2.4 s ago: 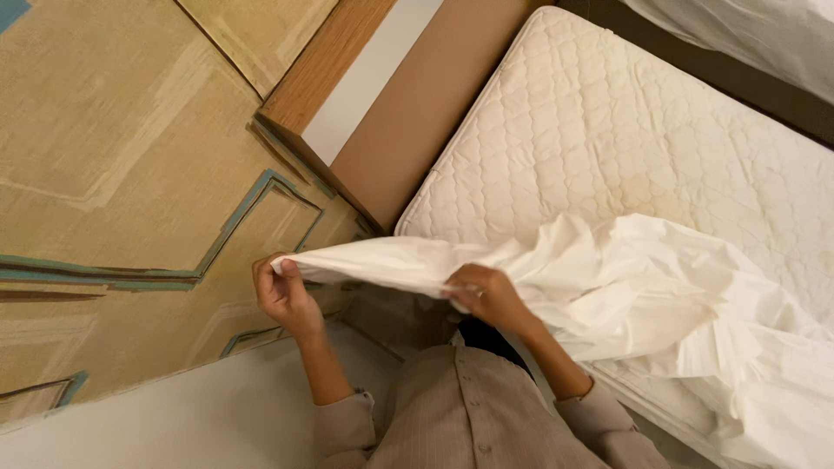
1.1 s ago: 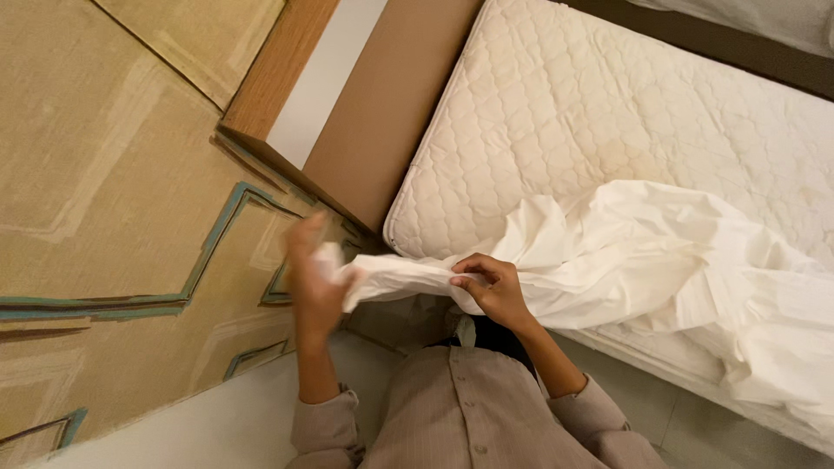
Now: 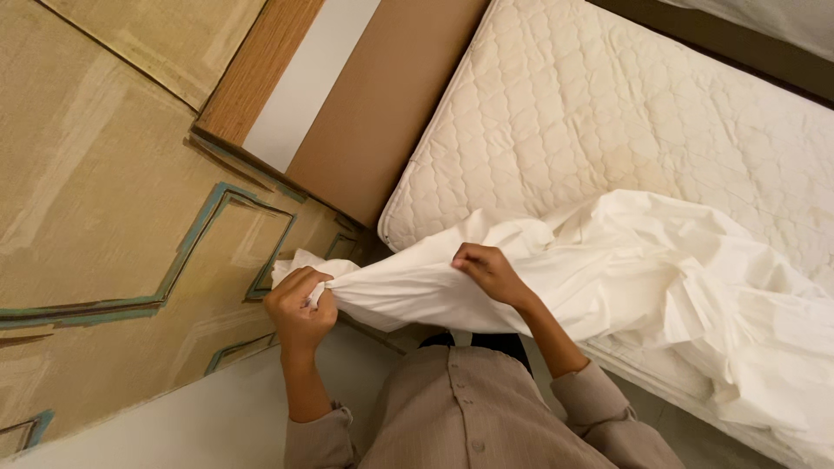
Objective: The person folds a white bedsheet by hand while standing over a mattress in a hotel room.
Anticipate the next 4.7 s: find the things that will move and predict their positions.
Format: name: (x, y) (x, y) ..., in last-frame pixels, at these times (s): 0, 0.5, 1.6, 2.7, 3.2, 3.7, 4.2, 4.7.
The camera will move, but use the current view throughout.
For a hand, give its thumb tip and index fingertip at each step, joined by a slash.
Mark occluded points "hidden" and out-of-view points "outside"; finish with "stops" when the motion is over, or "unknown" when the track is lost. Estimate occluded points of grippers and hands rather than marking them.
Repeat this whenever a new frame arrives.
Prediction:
white bedsheet: (612, 274) (603, 265) (637, 287) (642, 296) (667, 304) (650, 299) (648, 288) (639, 273)
left hand: (321, 286)/(333, 289) (317, 286)/(327, 291) (323, 256)/(331, 259) (354, 212)/(345, 205) (466, 283)/(470, 281) (413, 270)/(424, 262) (392, 262)/(405, 253) (397, 276)/(409, 269)
right hand: (453, 260)/(454, 269) (389, 226)/(394, 244) (499, 266)/(503, 268) (496, 275)/(498, 277) (490, 277)/(493, 266) (496, 264)/(501, 239) (508, 265)/(508, 268) (491, 225)/(494, 221)

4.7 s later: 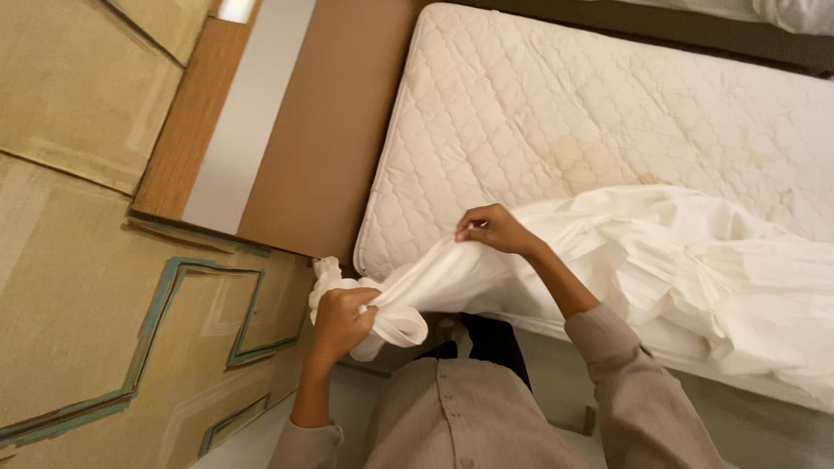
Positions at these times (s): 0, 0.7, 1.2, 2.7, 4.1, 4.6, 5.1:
white bedsheet: (599, 254) (609, 257) (621, 264) (683, 300) (694, 295) (708, 307) (703, 306)
left hand: (373, 309)/(384, 300) (360, 297)/(373, 287) (369, 319)/(382, 311) (372, 330)/(396, 321) (463, 294)/(461, 303) (459, 298)/(458, 300) (476, 325)/(476, 325)
right hand: (454, 239)/(456, 234) (478, 264)/(480, 261) (453, 238)/(454, 244) (520, 317)/(527, 308) (490, 290)/(492, 291) (559, 320)/(563, 319) (546, 286)/(549, 256)

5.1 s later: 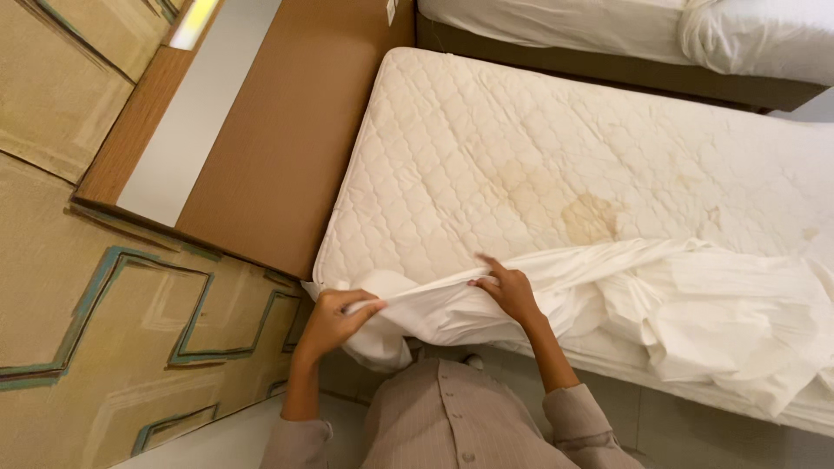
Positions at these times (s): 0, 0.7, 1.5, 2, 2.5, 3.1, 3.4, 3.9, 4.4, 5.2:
white bedsheet: (593, 289) (590, 283) (551, 277) (546, 265) (546, 266) (561, 275) (575, 272) (625, 255) (615, 236) (600, 247)
left hand: (385, 305)/(385, 305) (350, 259)/(347, 263) (305, 255)/(298, 258) (304, 251)/(300, 254) (303, 245)/(300, 247) (311, 231)/(312, 237) (332, 192)/(331, 207) (483, 209)/(478, 223) (477, 197)/(466, 207) (463, 197)/(453, 209)
right hand: (474, 284)/(476, 257) (500, 260)/(502, 259) (469, 269)/(470, 261) (462, 252)/(468, 244) (482, 246)/(478, 243) (490, 244)/(490, 244) (500, 225)/(500, 242) (485, 204)/(487, 217) (528, 232)/(528, 223) (513, 211)/(513, 211)

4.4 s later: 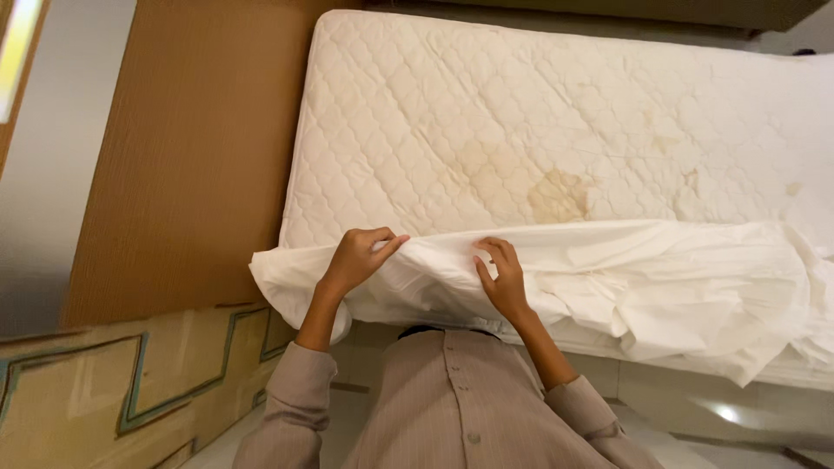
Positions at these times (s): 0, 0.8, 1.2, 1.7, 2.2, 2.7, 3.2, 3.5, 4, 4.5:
white bedsheet: (560, 276) (547, 281) (551, 280) (558, 281) (578, 286) (593, 282) (596, 290) (583, 287) (596, 293) (561, 278)
left hand: (405, 240)/(395, 250) (391, 240)/(381, 253) (398, 236)/(388, 251) (399, 234)/(390, 251) (402, 231)/(393, 248) (404, 248)/(397, 263) (404, 258)/(397, 274) (403, 256)/(395, 270) (406, 240)/(390, 251) (486, 256)/(478, 226)
right hand: (475, 257)/(475, 246) (456, 235)/(456, 236) (461, 252)/(457, 249) (439, 258)/(440, 263) (486, 273)/(489, 268) (496, 251)/(494, 235) (484, 254)/(483, 245) (482, 252)/(481, 248) (530, 223)/(543, 261) (480, 205)/(495, 240)

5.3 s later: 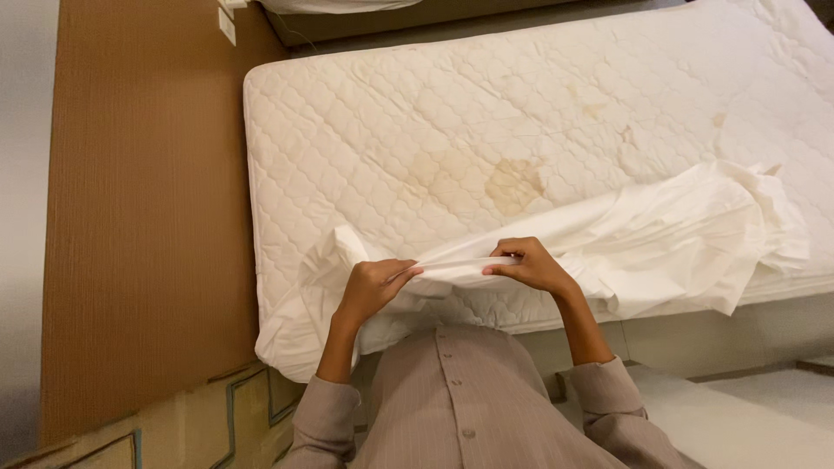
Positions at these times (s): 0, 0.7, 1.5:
white bedsheet: (567, 250) (589, 248) (584, 260)
left hand: (419, 270)/(420, 266) (443, 269)/(444, 268) (531, 288)/(524, 266)
right hand: (484, 271)/(489, 268) (495, 241)/(499, 240) (525, 279)/(527, 279)

